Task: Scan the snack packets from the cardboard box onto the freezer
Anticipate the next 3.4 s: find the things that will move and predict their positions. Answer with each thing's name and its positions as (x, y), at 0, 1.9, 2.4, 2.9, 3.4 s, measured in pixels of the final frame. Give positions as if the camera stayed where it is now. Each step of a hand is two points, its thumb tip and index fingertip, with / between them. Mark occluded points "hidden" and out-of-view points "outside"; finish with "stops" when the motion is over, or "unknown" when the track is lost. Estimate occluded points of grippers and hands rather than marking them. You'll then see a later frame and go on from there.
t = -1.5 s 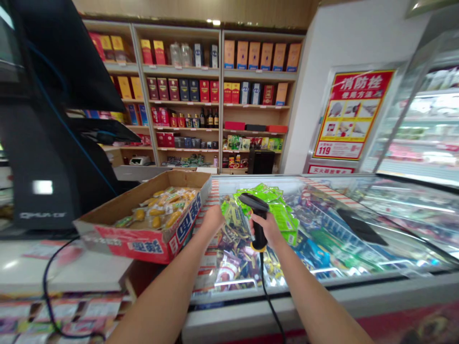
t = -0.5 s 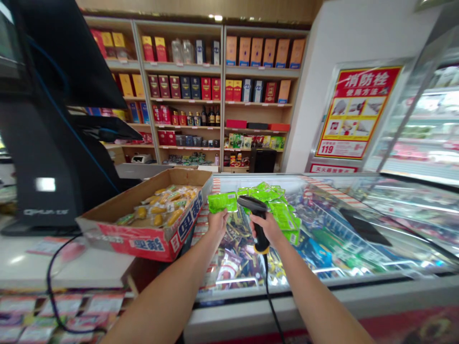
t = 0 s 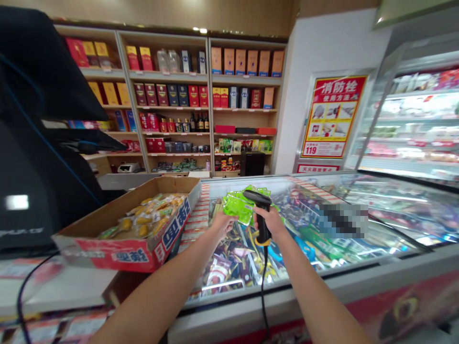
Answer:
black handheld barcode scanner: (262, 211) (225, 213) (224, 214) (223, 213) (233, 208)
green snack packet: hidden hidden hidden (153, 190) (206, 208)
left hand: (241, 218)/(232, 215) (165, 232)/(162, 224) (155, 240)/(156, 230) (151, 189)/(148, 186) (197, 203)/(200, 204)
right hand: (251, 207)/(255, 215) (216, 213)/(220, 221) (216, 213)/(220, 220) (215, 213)/(220, 220) (225, 213)/(228, 215)

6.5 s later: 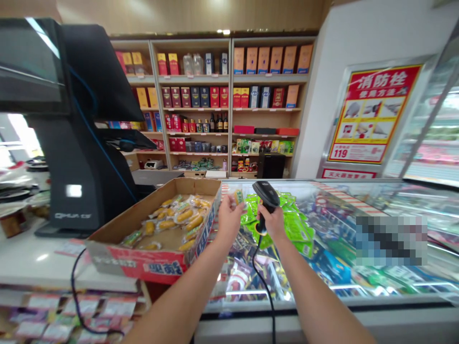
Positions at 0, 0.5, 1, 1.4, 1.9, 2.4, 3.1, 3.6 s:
black handheld barcode scanner: (265, 203) (251, 216) (250, 217) (261, 209) (260, 208) (256, 209) (257, 212) (251, 215)
clear-wrapped yellow snack: (237, 199) (217, 197) (217, 199) (238, 214) hidden hidden hidden hidden
left hand: (245, 201)/(238, 199) (226, 200)/(221, 199) (223, 200)/(220, 203) (238, 220)/(238, 216) (217, 196)/(214, 196) (194, 186)/(184, 189) (228, 207)/(223, 204) (226, 209)/(222, 205)
right hand: (257, 204)/(259, 212) (244, 223)/(249, 224) (245, 225)/(251, 230) (252, 208)/(254, 212) (251, 208)/(253, 212) (248, 212)/(250, 215) (249, 214)/(249, 215) (244, 220)/(247, 224)

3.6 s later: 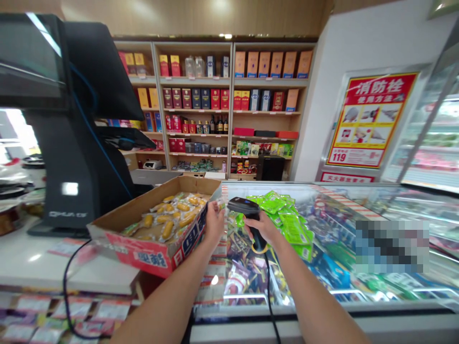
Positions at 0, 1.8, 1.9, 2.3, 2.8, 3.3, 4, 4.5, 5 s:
black handheld barcode scanner: (250, 216) (253, 211) (252, 212) (254, 210) (259, 210) (251, 213) (257, 209) stops
clear-wrapped yellow snack: hidden hidden hidden (201, 179) (227, 204) (224, 204) (236, 222) (234, 228) (234, 228)
left hand: (225, 210)/(220, 205) (200, 200)/(196, 199) (195, 202)/(192, 199) (200, 187)/(195, 184) (228, 208)/(222, 213) (223, 210)/(219, 214) (237, 223)/(231, 217) (204, 187)/(207, 189) (210, 191)/(206, 189)
right hand: (243, 221)/(246, 225) (245, 215)/(247, 219) (245, 215)/(246, 218) (247, 213)/(246, 214) (251, 211)/(249, 211) (243, 216)/(245, 222) (249, 209)/(248, 211) stops

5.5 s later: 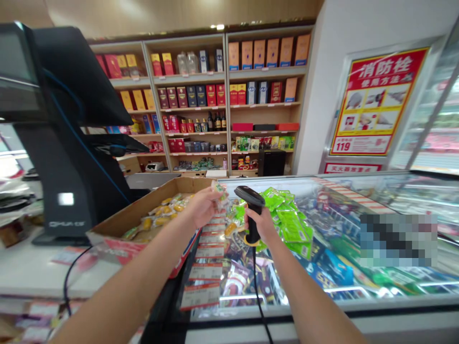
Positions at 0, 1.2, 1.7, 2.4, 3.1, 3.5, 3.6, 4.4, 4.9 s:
black handheld barcode scanner: (252, 208) (245, 218) (248, 215) (267, 201) (263, 202) (262, 202) (263, 202) (246, 216) (253, 210)
clear-wrapped yellow snack: (219, 194) (210, 202) (213, 202) hidden hidden hidden hidden hidden hidden
clear-wrapped yellow snack: hidden hidden hidden hidden (191, 192) (228, 207) (227, 207) (219, 206) (221, 206)
left hand: (226, 192)/(224, 189) (218, 202)/(212, 197) (219, 203)/(214, 196) (207, 198)/(206, 196) (198, 200)/(190, 194) (229, 199)/(230, 199) unknown
right hand: (244, 209)/(245, 212) (238, 227)/(248, 234) (240, 221)/(245, 225) (258, 198)/(260, 200) (255, 201)/(256, 203) (255, 201)/(255, 204) (255, 201)/(255, 204) (237, 221)/(242, 223) (244, 209)/(246, 213)

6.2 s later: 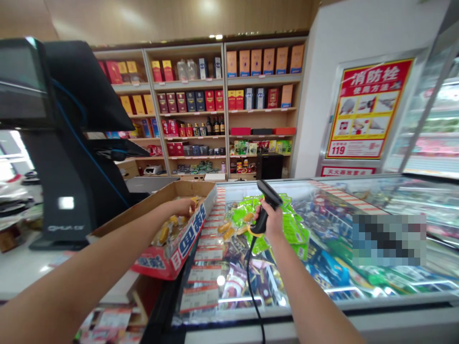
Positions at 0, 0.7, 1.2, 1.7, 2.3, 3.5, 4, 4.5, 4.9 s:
black handheld barcode scanner: (266, 204) (265, 204) (263, 205) (252, 213) (244, 220) (269, 204) (265, 203) stops
clear-wrapped yellow snack: hidden (187, 203) (225, 199) (219, 208) (214, 209) hidden hidden hidden hidden
left hand: (188, 220)/(194, 215) (189, 212)/(190, 202) (219, 197)/(219, 194) (224, 207)/(219, 203) (213, 201)/(212, 200) (236, 191)/(233, 184) (190, 210)/(187, 203) unknown
right hand: (259, 200)/(260, 202) (258, 200)/(260, 204) (257, 202)/(259, 206) (244, 212)/(245, 215) (237, 228)/(245, 233) (264, 198)/(264, 202) (259, 200)/(260, 204) (257, 201)/(259, 204) (255, 202)/(257, 206)

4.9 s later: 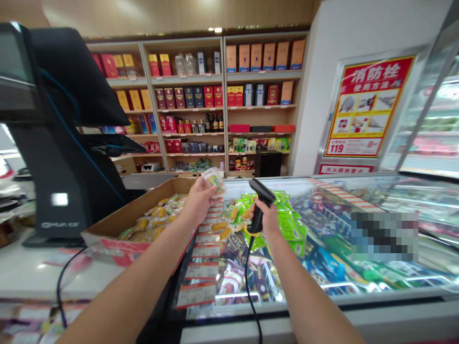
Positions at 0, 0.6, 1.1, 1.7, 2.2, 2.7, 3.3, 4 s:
black handheld barcode scanner: (261, 202) (247, 211) (245, 212) (257, 204) (256, 204) (256, 204) (255, 205) (243, 217)
clear-wrapped yellow snack: (213, 180) (221, 204) (222, 205) (234, 211) hidden hidden hidden hidden
clear-wrapped yellow snack: hidden hidden hidden hidden hidden hidden (220, 195) (211, 202)
left hand: (219, 185)/(213, 178) (226, 206)/(221, 198) (226, 206)/(221, 198) (237, 210)/(236, 204) unknown
right hand: (254, 199)/(255, 202) (237, 214)/(241, 220) (237, 215)/(240, 219) (249, 201)/(251, 205) (248, 202)/(251, 207) (248, 202)/(250, 206) (247, 204)/(248, 208) (237, 224)/(243, 230)

